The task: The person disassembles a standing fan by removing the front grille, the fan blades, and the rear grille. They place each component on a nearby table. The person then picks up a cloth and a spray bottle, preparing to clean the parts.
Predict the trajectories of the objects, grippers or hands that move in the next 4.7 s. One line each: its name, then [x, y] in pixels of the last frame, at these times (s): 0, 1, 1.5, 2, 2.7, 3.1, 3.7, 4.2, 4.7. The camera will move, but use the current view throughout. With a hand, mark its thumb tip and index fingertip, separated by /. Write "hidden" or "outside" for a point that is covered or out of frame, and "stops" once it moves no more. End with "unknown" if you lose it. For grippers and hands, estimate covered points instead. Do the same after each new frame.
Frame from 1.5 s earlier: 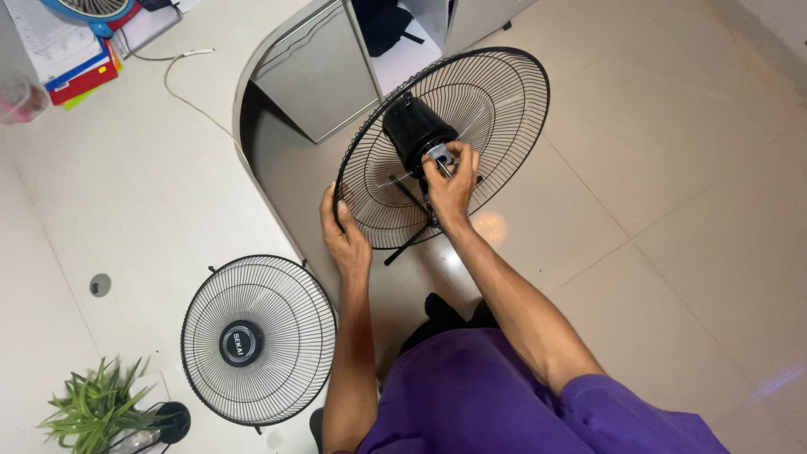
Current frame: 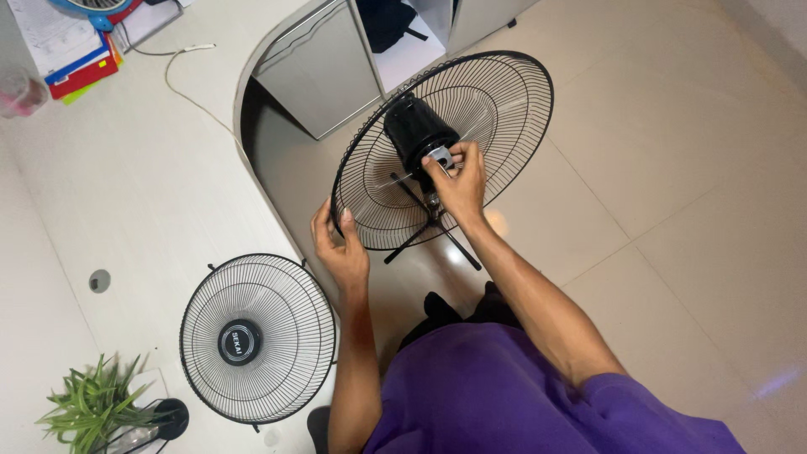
right hand: [426, 159]/[453, 150] [430, 165]/[456, 152] [432, 183]/[432, 169] [429, 168]/[454, 152] [427, 162]/[460, 148] [435, 174]/[443, 154] [428, 168]/[451, 147] [433, 184]/[433, 162] [434, 172]/[453, 149]

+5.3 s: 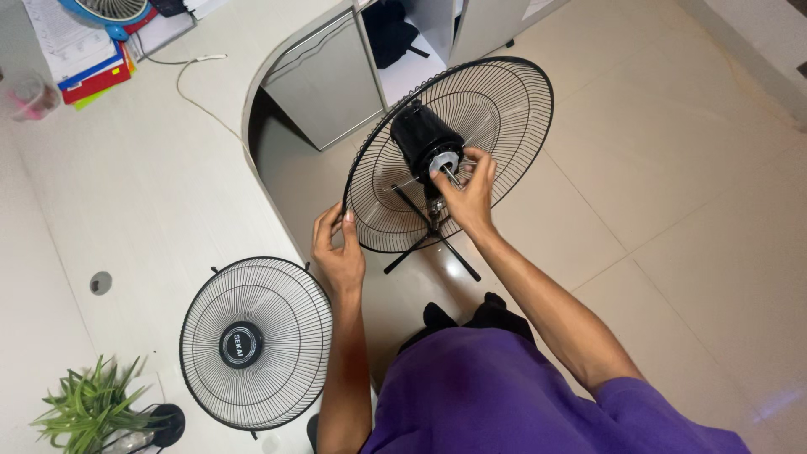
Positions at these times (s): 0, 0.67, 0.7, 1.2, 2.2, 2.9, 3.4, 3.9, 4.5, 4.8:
black wire rear fan grille: [448, 155] [449, 155] [448, 154] [447, 155] [451, 157] [452, 157] [453, 156] [452, 156] [448, 173] [448, 173]
white plastic grille lock nut: [444, 164] [445, 162] [444, 161] [445, 164] [448, 166] [447, 166] [447, 168] [443, 172] [457, 182] [479, 201]
left hand: [348, 215]/[343, 202] [349, 215]/[343, 203] [349, 215]/[343, 203] [349, 215]/[342, 203] [347, 216]/[341, 205] [349, 217]/[342, 204] [349, 214]/[343, 203] [348, 215]/[342, 202] [344, 220]/[322, 205] [308, 267]/[288, 259]
right hand: [435, 173]/[463, 151] [436, 186]/[435, 164] [435, 187]/[435, 165] [437, 165]/[462, 158] [435, 167]/[461, 158] [439, 169]/[468, 156] [436, 176]/[457, 156] [443, 185]/[447, 161] [450, 195]/[463, 167] [467, 214]/[487, 187]

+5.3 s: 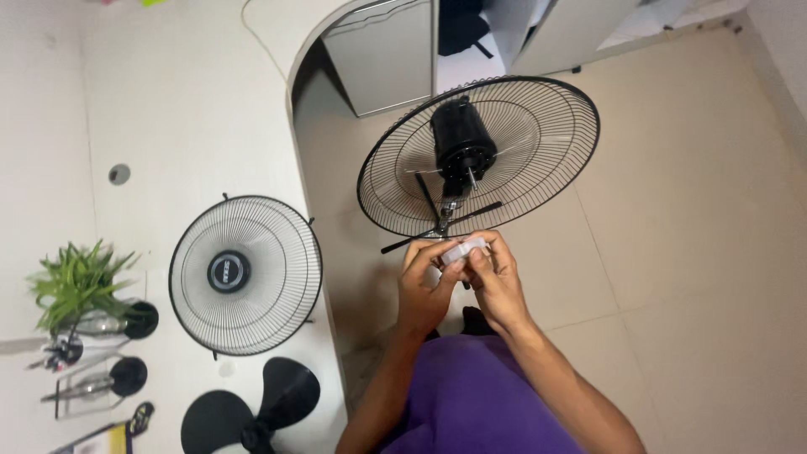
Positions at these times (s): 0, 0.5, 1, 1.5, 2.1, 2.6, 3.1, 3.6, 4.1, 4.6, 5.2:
white plastic grille lock nut: [463, 250] [449, 284] [417, 337] [351, 396] [310, 410] [269, 344] [269, 341] [262, 347] stops
left hand: [457, 263]/[449, 242] [452, 320]/[427, 298] [430, 396]/[390, 379] outside outside [209, 393]/[184, 390] [218, 360]/[206, 353] [211, 369]/[193, 363] [246, 428]/[212, 438] [257, 437]/[235, 434] [257, 439]/[235, 434]
right hand: [476, 248]/[467, 241] [470, 301]/[456, 291] [427, 364]/[409, 351] outside/[315, 440] outside/[251, 446] [237, 387]/[223, 363] [246, 370]/[227, 353] [236, 376]/[216, 359] [282, 376]/[272, 345] [312, 370]/[310, 357] [317, 373]/[315, 361]

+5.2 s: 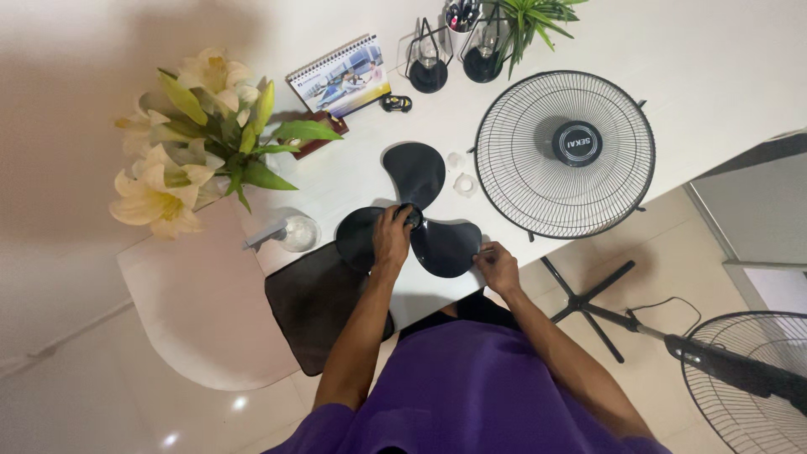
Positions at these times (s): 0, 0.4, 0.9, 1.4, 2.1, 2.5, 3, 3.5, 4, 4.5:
black wire rear fan grille: [752, 382] [752, 382] [752, 382] [752, 382] [752, 382] [752, 382] [752, 382] outside outside outside
left hand: [410, 227]/[410, 206] [410, 227]/[407, 205] [443, 238]/[432, 221] [539, 286]/[538, 273] [633, 357]/[628, 352] [681, 417]/[675, 412] [778, 386]/[769, 351] outside outside outside/[803, 305]
right hand: [475, 258]/[482, 251] [476, 254]/[484, 246] [522, 269]/[521, 262] [589, 319]/[584, 316] [676, 405]/[658, 403] outside outside outside outside outside

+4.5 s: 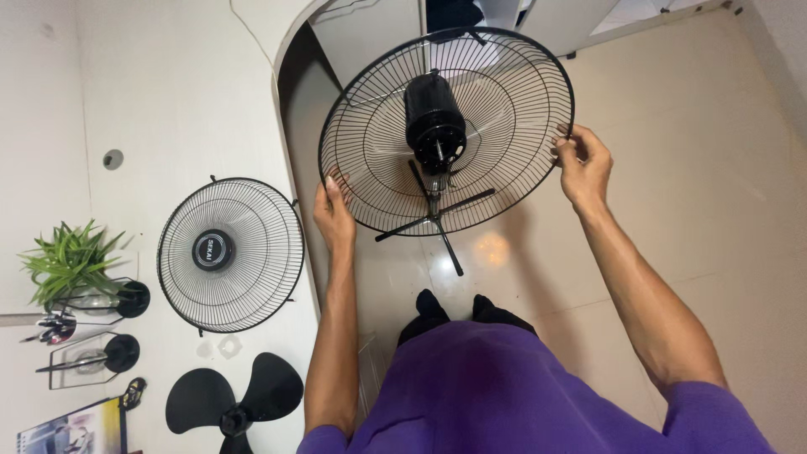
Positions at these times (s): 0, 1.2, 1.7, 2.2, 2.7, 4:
black wire rear fan grille: [445, 134] [409, 237] [315, 288] [238, 308] [255, 252] [206, 261]
left hand: [329, 182]/[339, 177] [312, 329]/[311, 302] [276, 418]/[267, 389] [263, 394]/[204, 391] [245, 359]/[241, 353] [162, 365]/[178, 355]
right hand: [561, 141]/[560, 131] [527, 204]/[530, 171] [438, 376]/[417, 342] [366, 349]/[361, 352] [382, 245]/[370, 255] [306, 266]/[330, 225]

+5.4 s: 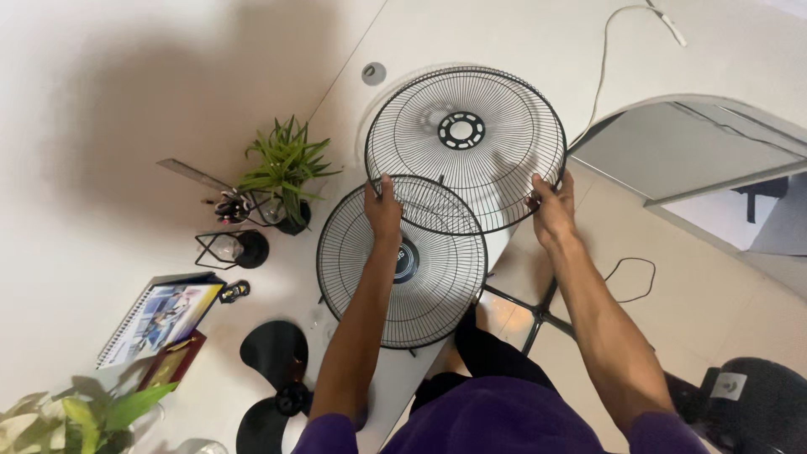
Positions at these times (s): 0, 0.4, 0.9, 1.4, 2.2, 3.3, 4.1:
black wire rear fan grille: [464, 143] [475, 113] [489, 95] [490, 94] [474, 78] stops
left hand: [386, 177]/[378, 176] [404, 131]/[391, 135] [431, 123]/[420, 122] [437, 125]/[426, 126] [457, 138]/[440, 102] [416, 170]/[398, 152] [327, 334]/[319, 318]
right hand: [536, 179]/[556, 165] [544, 141]/[568, 134] [554, 117]/[581, 113] [549, 117]/[572, 107] [499, 126]/[518, 97] [476, 150]/[475, 139] [379, 302]/[374, 293]

